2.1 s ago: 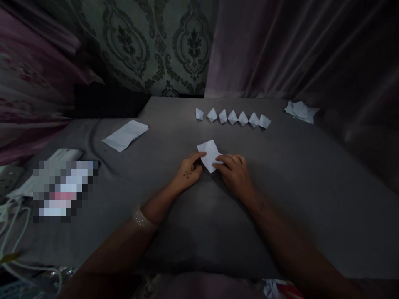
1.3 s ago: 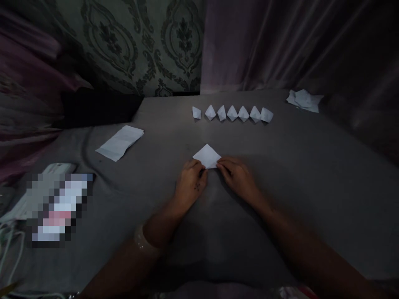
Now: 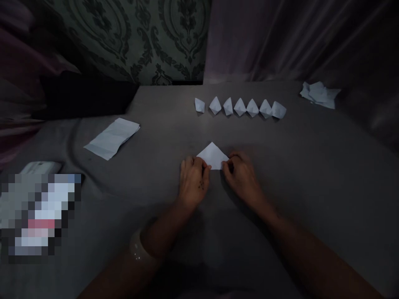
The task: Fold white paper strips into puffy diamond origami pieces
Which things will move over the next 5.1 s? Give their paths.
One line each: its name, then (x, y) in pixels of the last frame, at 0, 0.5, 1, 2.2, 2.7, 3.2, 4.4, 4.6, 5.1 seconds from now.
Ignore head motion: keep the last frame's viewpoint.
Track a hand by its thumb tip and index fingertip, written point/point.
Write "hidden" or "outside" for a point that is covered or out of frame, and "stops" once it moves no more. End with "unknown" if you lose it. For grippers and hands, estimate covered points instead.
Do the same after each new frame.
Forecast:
white paper being folded: (213, 157) (213, 156) (214, 154) (211, 159) (208, 166) (213, 164) (216, 161) stops
left hand: (208, 166)/(206, 168) (207, 165)/(206, 168) (210, 169)/(219, 166) (195, 158)/(196, 156) (201, 175)/(206, 171) (206, 177)/(210, 173) (212, 169)/(214, 170) (212, 169)/(213, 170) (209, 166)/(204, 166)
right hand: (225, 161)/(224, 167) (225, 161)/(223, 165) (226, 161)/(226, 164) (216, 181)/(209, 168) (228, 182)/(211, 174) (229, 184)/(215, 180) stops

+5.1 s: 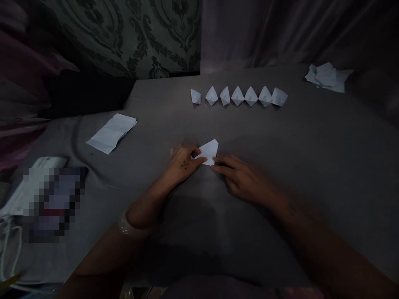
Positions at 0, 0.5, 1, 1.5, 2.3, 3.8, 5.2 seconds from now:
left hand: (205, 158)/(200, 157) (202, 153)/(201, 157) (202, 153)/(201, 156) (203, 153)/(201, 157) (207, 170)/(209, 163) (194, 147)/(198, 147) (201, 154)/(205, 153)
right hand: (227, 175)/(208, 169) (225, 173)/(210, 170) (213, 166)/(210, 170) (212, 164)/(209, 167) (210, 165)/(204, 165) (208, 164)/(206, 167) (218, 149)/(213, 150)

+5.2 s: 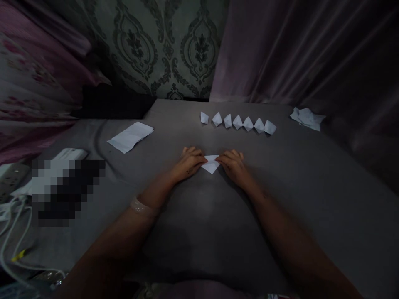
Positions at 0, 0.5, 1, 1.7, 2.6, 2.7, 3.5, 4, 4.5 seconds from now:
left hand: (205, 163)/(207, 163) (200, 166)/(202, 167) (208, 169)/(207, 159) (207, 165)/(199, 170) (206, 155)/(200, 155) (207, 155)/(201, 155) (206, 166)/(204, 167) (203, 166)/(202, 167) (203, 163)/(199, 169)
right hand: (219, 161)/(215, 161) (223, 163)/(217, 163) (218, 169)/(215, 160) (219, 165)/(220, 166) (220, 164)/(218, 157) (221, 165)/(219, 161) (224, 166)/(222, 169) (224, 166)/(222, 168) (224, 165)/(226, 170)

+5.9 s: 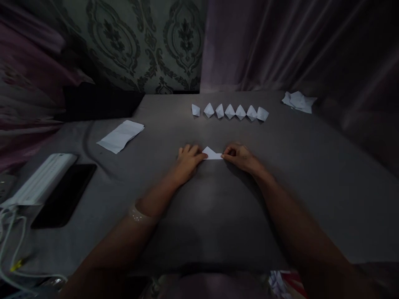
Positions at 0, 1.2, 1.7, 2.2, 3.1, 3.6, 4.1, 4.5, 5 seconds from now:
white paper being folded: (211, 154) (207, 154) (219, 157) (220, 157) (224, 158) (222, 151) stops
right hand: (222, 156)/(225, 156) (220, 162)/(218, 162) (228, 152)/(222, 150) (229, 151)/(227, 148) (232, 155)/(230, 149) (231, 159)/(226, 155) (230, 162)/(220, 152) (230, 161)/(220, 148) (225, 160)/(219, 151)

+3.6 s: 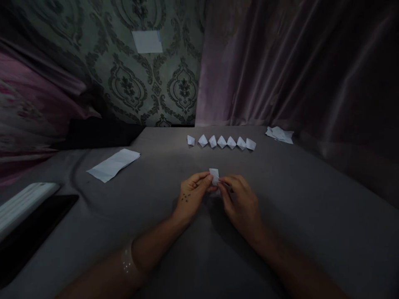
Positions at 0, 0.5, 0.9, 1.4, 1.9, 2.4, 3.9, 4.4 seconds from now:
white paper being folded: (214, 178) (215, 177) (215, 178) (215, 178) (217, 178) (217, 178) (218, 198) (212, 192)
left hand: (215, 176)/(214, 174) (216, 177)/(216, 173) (216, 178)/(217, 172) (215, 179)/(217, 174) (217, 181)/(221, 176) (217, 182)/(222, 176) (218, 179)/(221, 179) (213, 174)/(214, 173)
right hand: (223, 186)/(218, 182) (223, 189)/(213, 178) (223, 188)/(212, 174) (218, 187)/(212, 177) (220, 182)/(215, 178) (219, 180)/(217, 180) (220, 179)/(216, 187) (218, 181)/(217, 176)

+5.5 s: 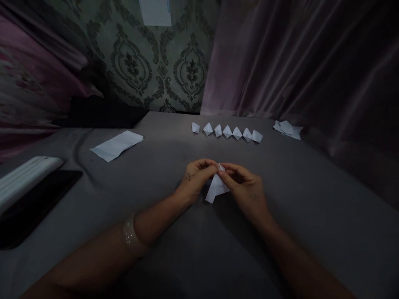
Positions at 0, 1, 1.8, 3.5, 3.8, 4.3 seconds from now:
white paper being folded: (216, 185) (217, 186) (222, 187) (231, 169) (236, 172) (228, 177)
left hand: (221, 167)/(219, 169) (222, 166)/(223, 165) (223, 167)/(224, 169) (219, 180)/(216, 181) (222, 184)/(219, 187) (228, 169)/(225, 167)
right hand: (220, 171)/(219, 167) (228, 181)/(216, 165) (222, 169)/(220, 174) (227, 167)/(227, 175) (237, 164)/(236, 174) (224, 173)/(229, 184)

